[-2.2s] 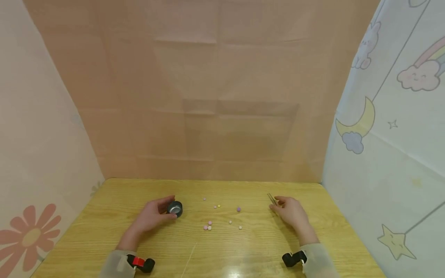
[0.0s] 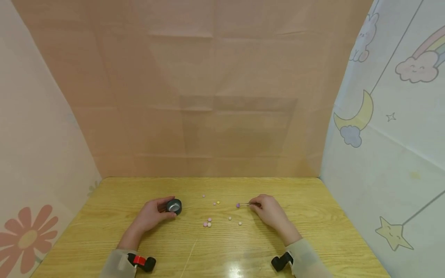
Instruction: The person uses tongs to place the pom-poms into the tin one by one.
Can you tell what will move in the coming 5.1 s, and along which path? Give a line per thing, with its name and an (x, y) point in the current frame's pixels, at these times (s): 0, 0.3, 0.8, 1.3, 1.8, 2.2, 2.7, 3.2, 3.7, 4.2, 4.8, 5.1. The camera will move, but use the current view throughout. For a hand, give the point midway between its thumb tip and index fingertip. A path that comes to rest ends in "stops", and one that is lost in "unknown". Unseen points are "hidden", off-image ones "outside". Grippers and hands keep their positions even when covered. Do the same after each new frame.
metal tweezers: (246, 204) (246, 204) (236, 202) (197, 201) (185, 204) (185, 205) (201, 202) (240, 210) (249, 221) stops
purple pom-pom: (238, 205) (238, 205) (228, 202) (187, 201) (177, 206) stops
right hand: (253, 208) (253, 209) (242, 206) (201, 206) (189, 208) (189, 209) (206, 207) (244, 215) (255, 225) stops

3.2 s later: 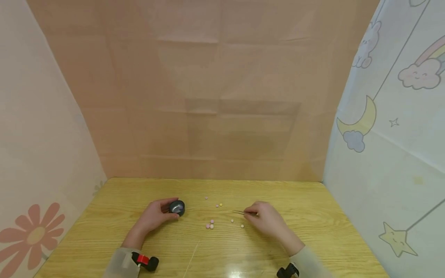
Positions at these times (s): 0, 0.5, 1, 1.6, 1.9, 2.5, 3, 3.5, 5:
metal tweezers: (243, 212) (252, 223) (251, 225) (251, 224) (250, 224) (247, 221) (239, 217) (220, 213) (186, 206)
white pom-pom: (242, 225) (242, 225) (242, 225) (242, 225) (241, 225) (237, 222) (230, 217) (210, 212) (178, 208)
right hand: (246, 218) (258, 227) (258, 229) (258, 229) (257, 228) (254, 225) (246, 221) (225, 217) (189, 210)

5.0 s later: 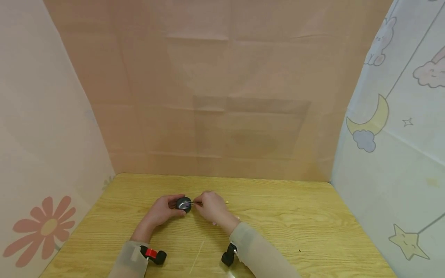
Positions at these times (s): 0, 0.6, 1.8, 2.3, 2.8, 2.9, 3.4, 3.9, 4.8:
metal tweezers: (192, 203) (196, 201) (250, 213) (248, 216) (248, 217) (248, 216) (247, 216) (248, 212) (213, 205)
small cream pom-pom: (238, 218) (238, 218) (238, 218) (238, 218) (238, 218) (238, 218) (238, 217) (238, 212) (203, 204)
right hand: (195, 207) (199, 206) (255, 218) (253, 221) (253, 222) (253, 222) (254, 221) (254, 216) (219, 210)

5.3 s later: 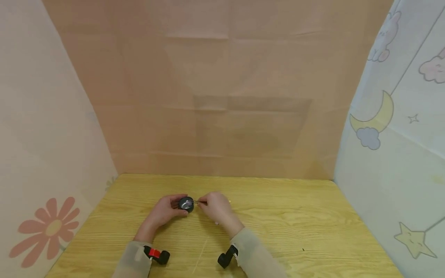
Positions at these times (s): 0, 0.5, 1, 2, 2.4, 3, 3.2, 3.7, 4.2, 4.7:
metal tweezers: (195, 202) (195, 203) (195, 203) (207, 204) (231, 200) (239, 201) (238, 201) stops
right hand: (199, 205) (197, 207) (198, 208) (212, 208) (236, 206) (244, 206) stops

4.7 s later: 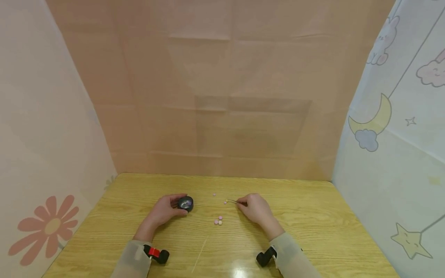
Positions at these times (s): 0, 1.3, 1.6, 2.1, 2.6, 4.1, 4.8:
metal tweezers: (234, 201) (206, 199) (193, 201) (194, 202) (194, 202) (212, 192) (229, 196)
yellow pom-pom: (226, 200) (198, 198) (186, 201) (186, 203) hidden hidden hidden
right hand: (239, 206) (210, 204) (197, 205) (196, 206) (197, 206) (215, 198) (233, 200)

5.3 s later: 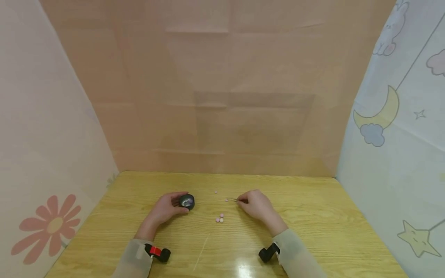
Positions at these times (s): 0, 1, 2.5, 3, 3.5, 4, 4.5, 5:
metal tweezers: (235, 199) (235, 200) (236, 198) (224, 197) (205, 198) (196, 198) stops
small pink pom-pom: (227, 200) (227, 200) (227, 197) (215, 195) (196, 197) (188, 200) (187, 202) hidden
right hand: (240, 204) (240, 206) (240, 203) (228, 202) (209, 202) (198, 203) stops

